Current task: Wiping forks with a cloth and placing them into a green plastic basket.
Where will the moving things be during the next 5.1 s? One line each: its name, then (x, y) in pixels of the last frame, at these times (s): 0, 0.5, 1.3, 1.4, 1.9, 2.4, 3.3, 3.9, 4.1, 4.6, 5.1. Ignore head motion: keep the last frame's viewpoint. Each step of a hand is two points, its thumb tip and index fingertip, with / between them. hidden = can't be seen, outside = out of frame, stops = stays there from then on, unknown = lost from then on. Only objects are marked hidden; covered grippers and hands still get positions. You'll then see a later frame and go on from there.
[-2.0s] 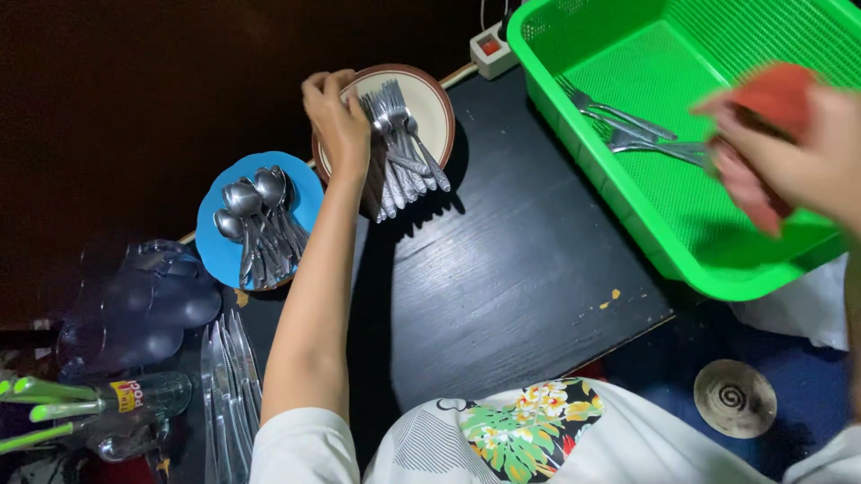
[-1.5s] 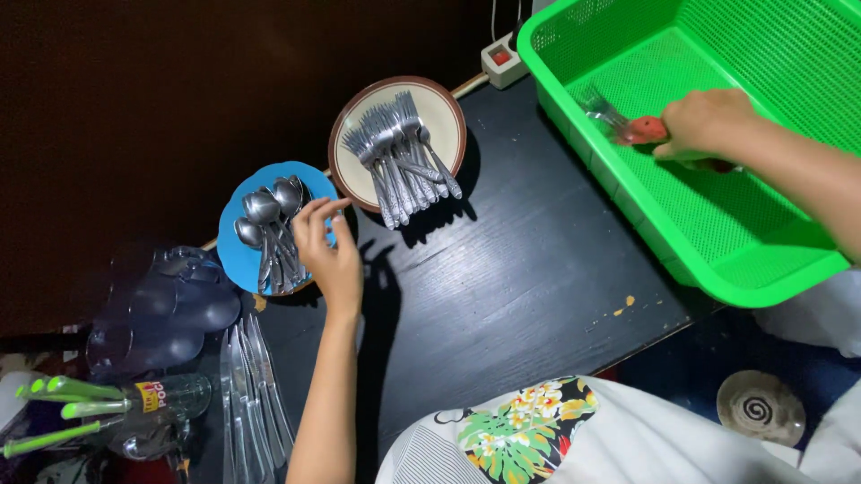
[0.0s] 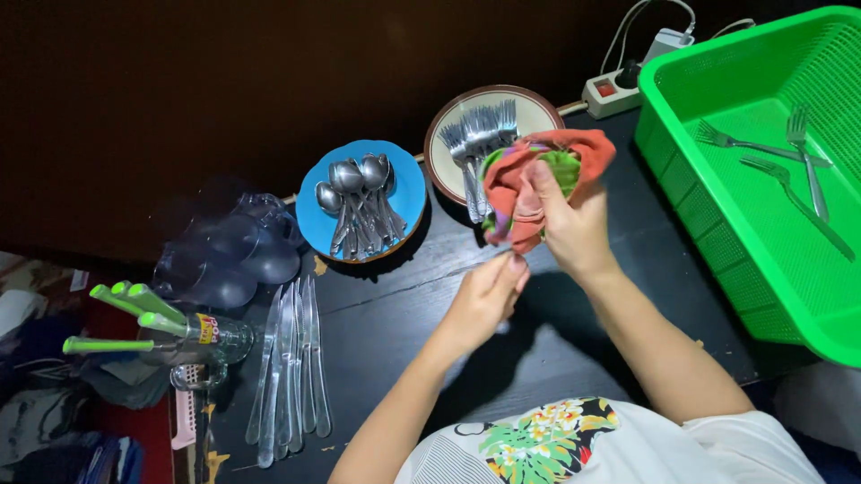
orange and green cloth: (541, 177) (530, 230) (532, 219) (508, 238) (490, 255) (512, 322) (516, 320) (597, 301) (716, 307) (821, 157) (783, 142)
silver metal fork: (515, 262) (502, 279) (502, 270) (491, 263) (497, 244) (463, 276) (475, 271) (484, 158) (485, 131) hidden hidden
left hand: (519, 263)/(519, 288) (500, 298)/(497, 324) (502, 287)/(498, 315) (498, 286)/(496, 312) (494, 282)/(507, 289) (425, 233)/(448, 228) (446, 243)/(477, 243) (449, 88)/(472, 94) (479, 61)/(488, 70) (485, 112)/(482, 91) (486, 246)/(492, 231)
right hand: (541, 170)/(531, 166) (525, 222)/(514, 223) (518, 216)/(515, 207) (511, 221)/(509, 210) (513, 236)/(502, 238) (488, 297)/(478, 305) (486, 301)/(473, 308) (589, 287)/(577, 275) (708, 290)/(698, 278) (818, 166)/(824, 146) (797, 148)/(796, 127)

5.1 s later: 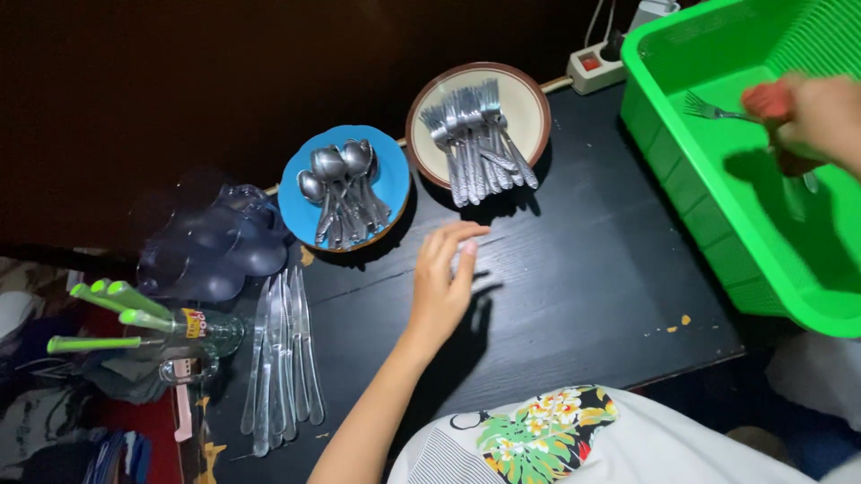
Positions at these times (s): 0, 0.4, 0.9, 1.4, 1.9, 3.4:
orange and green cloth: (776, 121) (608, 262) (514, 214) (526, 193) (509, 219) (482, 285)
silver metal fork: (791, 186) (543, 246) (492, 281) (497, 268) (483, 276) (479, 290)
left hand: (472, 245)/(477, 229) (515, 284)/(506, 257) (493, 297)/(493, 324) (489, 287)/(492, 310) (480, 284)/(484, 304) (460, 227)/(475, 208)
right hand: (790, 127)/(789, 105) (574, 249)/(582, 220) (508, 212)/(512, 189) (519, 196)/(516, 199) (512, 203)/(506, 191) (480, 267)/(471, 277)

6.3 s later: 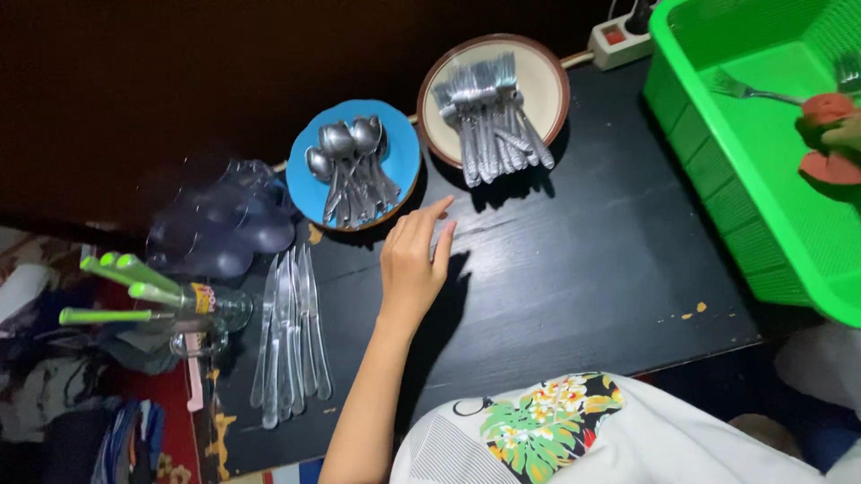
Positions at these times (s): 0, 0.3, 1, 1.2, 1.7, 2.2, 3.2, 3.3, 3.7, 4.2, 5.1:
orange and green cloth: hidden hidden (483, 246) (504, 227) (481, 245) (482, 230) (479, 293) (487, 306) (514, 315) (516, 318) (550, 328)
silver metal fork: hidden hidden (466, 309) hidden hidden hidden (469, 317) (436, 274) (443, 286) (430, 280) (455, 150)
left hand: (451, 225)/(445, 202) (496, 250)/(502, 221) (474, 274)/(489, 272) (498, 285)/(509, 292) (485, 281)/(496, 284) (478, 279)/(488, 281) (453, 249)/(463, 229) (426, 236)/(449, 225) (413, 235)/(453, 223) (368, 229)/(414, 215) (427, 86)/(450, 87)

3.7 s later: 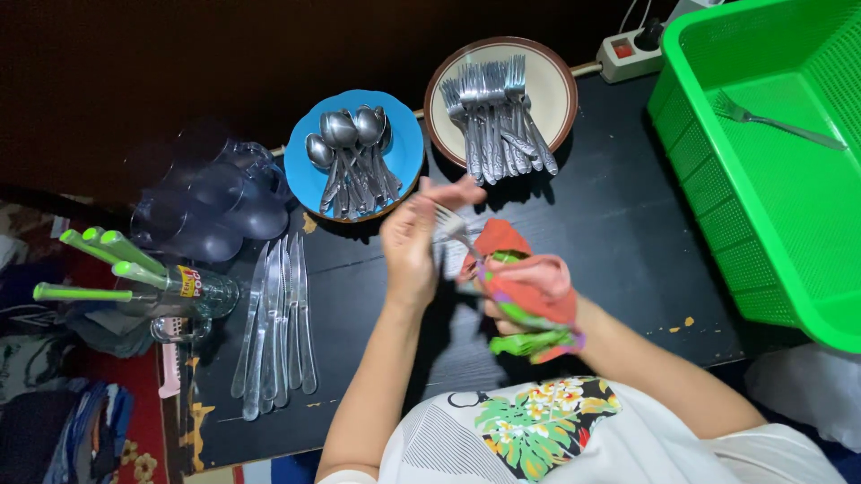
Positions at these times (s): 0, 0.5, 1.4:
orange and green cloth: (525, 293) (527, 297) (559, 308)
silver metal fork: (471, 250) (458, 243) (475, 123)
left hand: (435, 202)/(474, 195) (393, 191)/(437, 183) (454, 56)/(476, 60)
right hand: (498, 272)/(481, 275) (499, 286)/(489, 274) (548, 296)/(551, 299)

